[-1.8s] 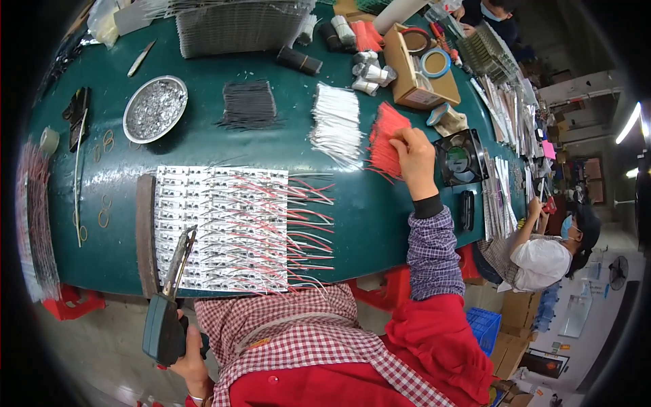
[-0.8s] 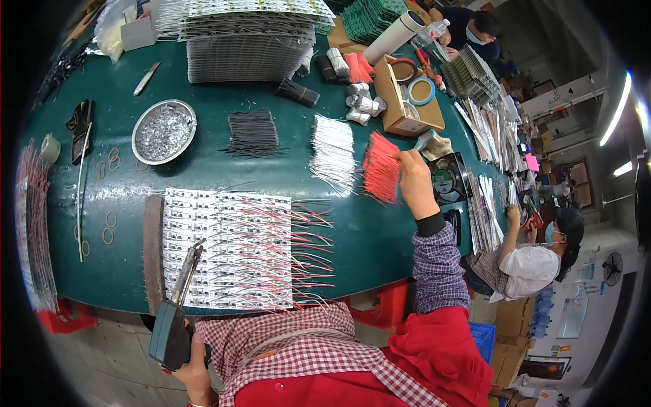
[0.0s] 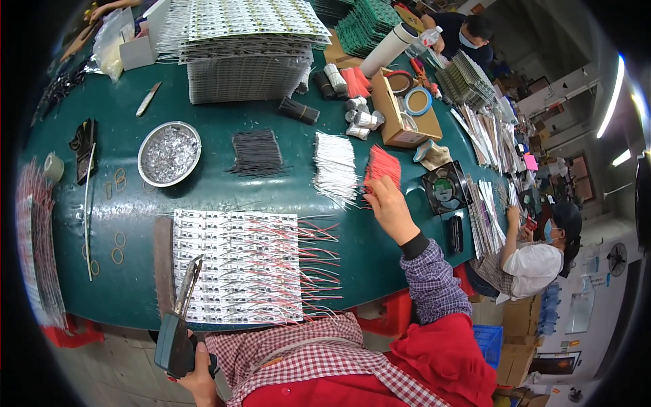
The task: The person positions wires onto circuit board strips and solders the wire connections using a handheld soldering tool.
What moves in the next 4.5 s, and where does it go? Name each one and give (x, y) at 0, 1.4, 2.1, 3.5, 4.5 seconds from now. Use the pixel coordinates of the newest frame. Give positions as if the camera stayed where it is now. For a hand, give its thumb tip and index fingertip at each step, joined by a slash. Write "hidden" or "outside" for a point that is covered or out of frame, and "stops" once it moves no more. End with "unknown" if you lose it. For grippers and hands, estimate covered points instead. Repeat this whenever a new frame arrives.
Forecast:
dark green soldering gun: (176, 328) (175, 324) (175, 323) (174, 326) (197, 284)
small bunch of red wires: (370, 189) (385, 179) (379, 186) (342, 213) (234, 224)
left hand: (198, 345)/(180, 330) (191, 339)/(177, 329) (192, 339)/(179, 329) (197, 342)/(180, 328) (215, 311)/(204, 302)
right hand: (368, 195)/(369, 187) (379, 177)/(383, 179) (381, 196)/(373, 185) (354, 216)/(352, 210) (250, 227)/(234, 219)

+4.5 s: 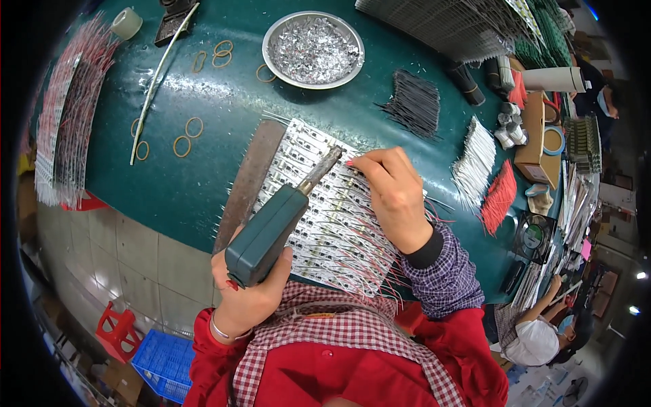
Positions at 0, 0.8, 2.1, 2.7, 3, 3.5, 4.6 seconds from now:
dark green soldering gun: (280, 217) (276, 219) (283, 232) (262, 239) (263, 245) (276, 245) (276, 246)
small bunch of red wires: (356, 166) (356, 163) (352, 172) (352, 173) (349, 184) hidden (346, 185)
left hand: (289, 256)/(281, 242) (286, 254)/(282, 246) (285, 264)/(281, 255) (278, 276)/(273, 266) (276, 278)/(272, 266) (280, 275)/(277, 266) (281, 276)/(279, 266)
right hand: (371, 177)/(360, 161) (370, 177)/(362, 161) (366, 188)/(357, 170) (366, 191)/(359, 171) (362, 201)/(355, 184) unknown

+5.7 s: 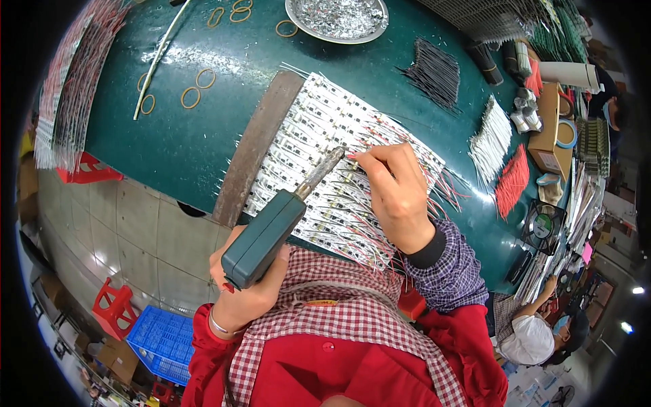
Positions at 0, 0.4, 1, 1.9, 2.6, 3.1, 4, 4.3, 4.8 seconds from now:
dark green soldering gun: (276, 221) (278, 221) (263, 229) (270, 235) (266, 241) (261, 244) (267, 244) (268, 246) (257, 254)
small bunch of red wires: (357, 158) (358, 157) (359, 159) (352, 167) (350, 166) (353, 173) (344, 178) (344, 178) (345, 189)
left hand: (282, 251)/(280, 237) (282, 253)/(280, 240) (275, 258)/(270, 242) (276, 263)/(274, 248) (275, 268)/(269, 251) (271, 272)/(266, 256) (273, 272)/(269, 255) (273, 273)/(270, 257) (267, 279)/(262, 264)
right hand: (372, 175)/(363, 156) (370, 175)/(365, 156) (371, 176)/(365, 158) (366, 182)/(359, 166) (364, 182)/(357, 166) (369, 191)/(364, 171) (363, 192)/(351, 178) (363, 193)/(351, 178) (362, 202)/(349, 187)

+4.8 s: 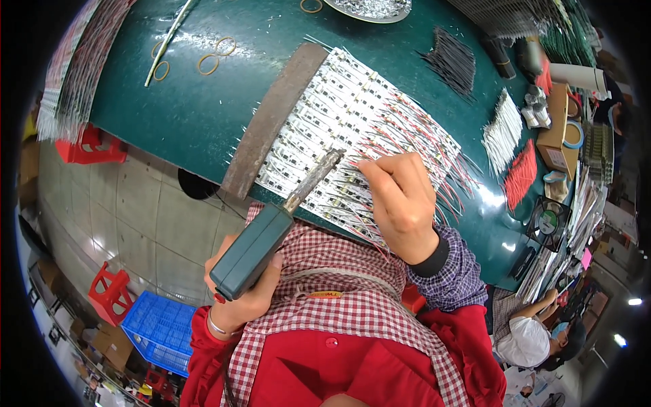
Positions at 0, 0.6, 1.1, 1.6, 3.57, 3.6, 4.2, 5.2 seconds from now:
dark green soldering gun: (264, 232) (272, 233) (265, 238) (269, 235) (262, 242) (262, 242) (270, 239) (248, 245)
small bunch of red wires: (361, 166) (354, 165) (357, 165) (355, 164) (355, 174) (355, 174) (349, 172) (422, 188)
left hand: (273, 260)/(269, 243) (276, 261)/(273, 246) (273, 266)/(270, 249) (276, 262)/(273, 247) (271, 269)/(267, 255) (270, 269)/(266, 255) (275, 268)/(273, 256) (264, 271)/(256, 257)
right hand: (377, 181)/(366, 163) (372, 182)/(360, 164) (374, 182)/(361, 165) (371, 182)/(360, 166) (369, 191)/(359, 175) (369, 191)/(359, 175) (367, 190)/(353, 173) (421, 199)/(419, 186)

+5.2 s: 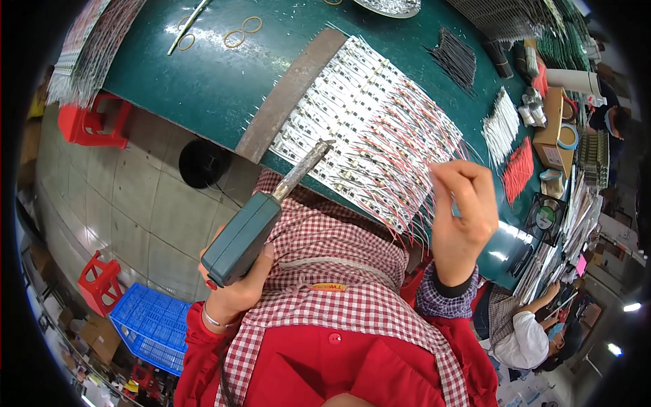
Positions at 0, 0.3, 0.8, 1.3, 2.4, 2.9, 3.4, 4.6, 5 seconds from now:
dark green soldering gun: (253, 221) (263, 226) (271, 224) (260, 225) (264, 229) (255, 222) (252, 221) (268, 235) (257, 242)
small bunch of red wires: (431, 167) (358, 162) (354, 161) (356, 163) (357, 163) hidden hidden hidden hidden
left hand: (267, 249)/(261, 233) (272, 251)/(268, 235) (275, 252)/(274, 239) (271, 252)/(267, 235) (272, 255)/(268, 241) (269, 250)/(263, 233) (269, 249)/(262, 234) (273, 259)/(269, 246) (268, 263)/(264, 249)
right hand: (429, 178)/(429, 163) (364, 170)/(364, 163) (361, 169)/(362, 164) (369, 174)/(365, 164) (366, 174)/(362, 164) (395, 158)/(391, 148) (380, 123)/(387, 117) (355, 179)/(351, 171) (354, 178)/(351, 170)

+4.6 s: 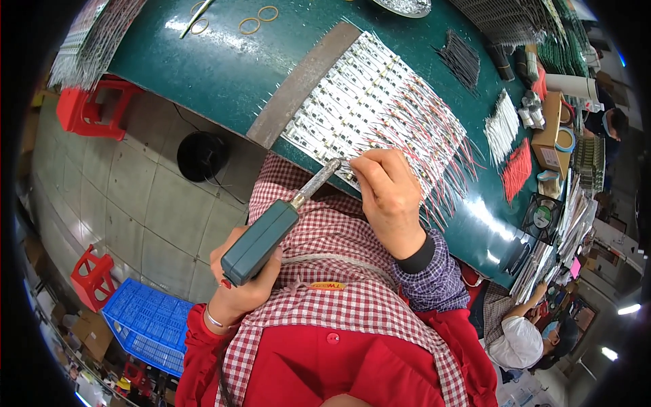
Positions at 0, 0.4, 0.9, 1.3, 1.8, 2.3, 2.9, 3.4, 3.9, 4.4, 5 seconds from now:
dark green soldering gun: (272, 226) (260, 234) (230, 222) (240, 194) (248, 194) (253, 207) (255, 231) (267, 229) (247, 229) (206, 103) (229, 49)
single red wire: hidden hidden hidden hidden hidden (517, 180) (357, 178) (353, 180) (353, 181) (362, 188) hidden
left hand: (276, 251)/(273, 237) (270, 256)/(267, 241) (251, 243)/(241, 220) (253, 220)/(241, 200) (259, 224)/(244, 205) (273, 237)/(265, 222) (272, 258)/(264, 244) (273, 257)/(269, 246) (262, 256)/(255, 244) (201, 129)/(213, 122) (216, 62)/(181, 90)
right hand: (361, 171)/(358, 162) (360, 169)/(358, 161) (405, 164)/(410, 158) (491, 180)/(495, 183) (486, 175)/(492, 176) (515, 177)/(517, 174) (352, 179)/(360, 178) (350, 179)/(357, 178) (349, 178)/(357, 178) (359, 190)/(367, 183) (398, 111)/(402, 103)

